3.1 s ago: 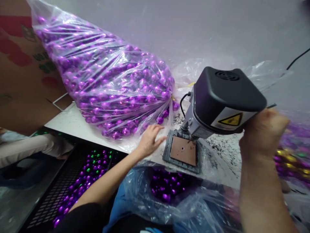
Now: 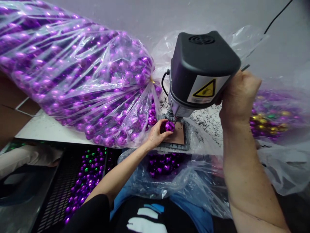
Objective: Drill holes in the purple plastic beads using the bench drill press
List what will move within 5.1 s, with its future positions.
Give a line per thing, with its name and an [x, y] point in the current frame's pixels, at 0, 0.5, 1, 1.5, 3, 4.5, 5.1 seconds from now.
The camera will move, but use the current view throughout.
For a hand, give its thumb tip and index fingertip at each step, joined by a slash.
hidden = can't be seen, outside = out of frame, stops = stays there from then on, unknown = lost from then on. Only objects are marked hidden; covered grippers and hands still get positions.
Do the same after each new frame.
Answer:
drill press feed lever with red grip: [239, 74] [239, 74] [235, 111] [221, 124] [243, 86] [240, 72] [240, 74]
shiny purple bead: [152, 121] [152, 121] [152, 121] [152, 121] [152, 121] [159, 132] [165, 127]
left hand: [172, 132]/[168, 121] [179, 133]/[174, 123] [178, 132]/[174, 124] [177, 132]/[173, 124] [178, 133]/[173, 124] [164, 132]/[160, 126] [168, 129]/[166, 120]
right hand: [229, 58]/[221, 86] [232, 55]/[223, 85] [225, 97]/[218, 108] [208, 116]/[208, 120] [230, 72]/[227, 97] [225, 60]/[226, 83] [228, 58]/[227, 83]

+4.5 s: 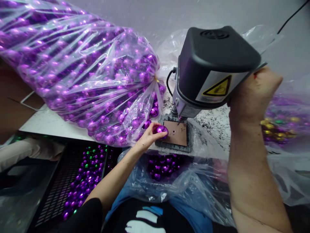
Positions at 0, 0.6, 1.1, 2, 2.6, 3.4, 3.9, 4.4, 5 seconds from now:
drill press feed lever with red grip: [255, 71] [255, 73] [255, 72] [258, 74] [239, 124] [226, 131] [226, 133] [236, 121] [251, 104]
shiny purple bead: [161, 132] [168, 127] [172, 128] [177, 129] [177, 129] [177, 130] [177, 130] [170, 144] hidden
shiny purple bead: [146, 124] [146, 124] [146, 124] [146, 124] [146, 124] [146, 124] [146, 124] [146, 124] [145, 118]
left hand: [167, 132]/[163, 126] [171, 129]/[169, 120] [176, 134]/[174, 122] [181, 134]/[178, 124] [180, 135]/[177, 126] [180, 134]/[177, 126] [180, 135]/[177, 125] [177, 152]/[173, 134] [150, 126]/[151, 124]
right hand: [239, 57]/[238, 82] [243, 55]/[239, 82] [243, 55]/[239, 82] [243, 57]/[241, 83] [228, 112]/[219, 115] [219, 121]/[214, 121] [217, 123]/[212, 120] unknown

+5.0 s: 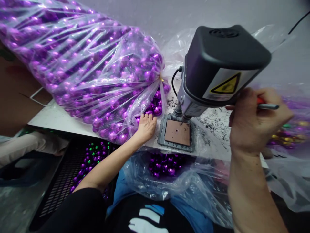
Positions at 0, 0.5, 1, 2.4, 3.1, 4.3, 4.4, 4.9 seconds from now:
drill press feed lever with red grip: [258, 104] [257, 105] [257, 106] [235, 128] [230, 133] [263, 98] [263, 96] [264, 88]
shiny purple bead: [149, 116] [162, 122] [164, 130] [179, 129] [180, 129] hidden hidden hidden
shiny purple bead: hidden hidden [147, 122] [147, 122] [147, 122] [149, 120] [154, 120] [169, 127]
left hand: [153, 124]/[154, 122] [160, 114]/[166, 116] [164, 124]/[166, 124] [183, 134]/[180, 124] [183, 134]/[181, 125] [151, 126]/[152, 119] [156, 127]/[157, 117] [173, 125]/[171, 123]
right hand: [246, 88]/[236, 104] [246, 90]/[236, 105] [247, 90]/[235, 105] [223, 119]/[219, 117] [220, 124]/[218, 120] [250, 83]/[238, 103] [247, 82]/[237, 103] [250, 73]/[240, 95]

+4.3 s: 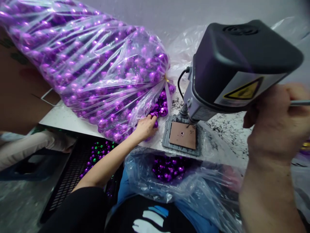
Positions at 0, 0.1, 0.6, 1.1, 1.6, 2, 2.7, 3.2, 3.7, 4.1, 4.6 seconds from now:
drill press feed lever with red grip: [286, 104] [285, 101] [287, 92] [288, 86] [288, 92] [285, 99] [245, 140] [242, 142] [263, 140] [270, 132] [279, 120]
shiny purple bead: [154, 122] [158, 122] [174, 129] [181, 127] [185, 130] [185, 131] [185, 132] [185, 132] [185, 132] [176, 150] hidden
left hand: [155, 128]/[156, 120] [160, 129]/[161, 118] [178, 127]/[176, 125] [184, 132]/[181, 123] [188, 134]/[186, 124] [187, 136]/[185, 125] [187, 137]/[186, 128] [187, 137]/[186, 127] [188, 136]/[186, 127] [183, 165]/[179, 139] [150, 139]/[148, 135]
right hand: [269, 85]/[253, 108] [266, 84]/[253, 107] [269, 74]/[256, 98] [268, 68]/[257, 96] [268, 73]/[259, 102] [264, 81]/[254, 107] [230, 131]/[226, 123] [226, 132]/[223, 126] [242, 125]/[231, 120] unknown

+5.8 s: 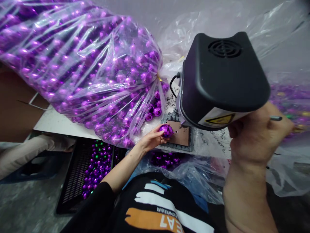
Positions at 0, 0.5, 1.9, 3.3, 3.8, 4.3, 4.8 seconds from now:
drill press feed lever with red grip: [266, 118] [268, 109] [254, 128] [222, 145] [259, 131] [256, 127] [257, 125]
shiny purple bead: [166, 131] [172, 132] [179, 131] [179, 130] [179, 131] hidden hidden
left hand: [166, 131]/[170, 126] [178, 136]/[173, 126] [181, 134]/[179, 127] [182, 135]/[180, 125] [182, 136]/[178, 126] [163, 122]/[164, 113] [161, 120]/[156, 107]
right hand: [250, 98]/[233, 116] [252, 89]/[239, 111] [235, 117]/[227, 126] [209, 134]/[206, 136] [252, 115]/[227, 121] [247, 114]/[227, 119] [247, 109]/[228, 119]

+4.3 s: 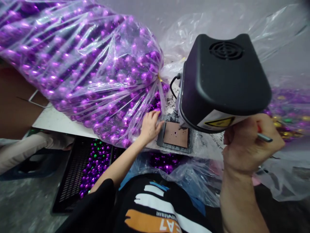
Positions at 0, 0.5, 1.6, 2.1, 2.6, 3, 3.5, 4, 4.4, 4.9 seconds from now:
drill press feed lever with red grip: [256, 131] [256, 129] [258, 128] [264, 108] [267, 98] [265, 99] [267, 100] [231, 148] [227, 149] [211, 146]
shiny purple bead: [156, 112] [156, 115] [169, 134] [171, 131] [172, 129] [176, 131] [178, 131] [177, 133] stops
left hand: [163, 123]/[163, 114] [160, 120]/[156, 108] [176, 141]/[171, 127] unknown
right hand: [247, 117]/[227, 122] [247, 113]/[228, 122] [251, 113]/[228, 120] [260, 88]/[245, 116] [266, 80]/[253, 108] [263, 80]/[250, 107] [261, 82]/[247, 110] [219, 139]/[214, 136] [215, 136]/[209, 143] [202, 136]/[203, 136]

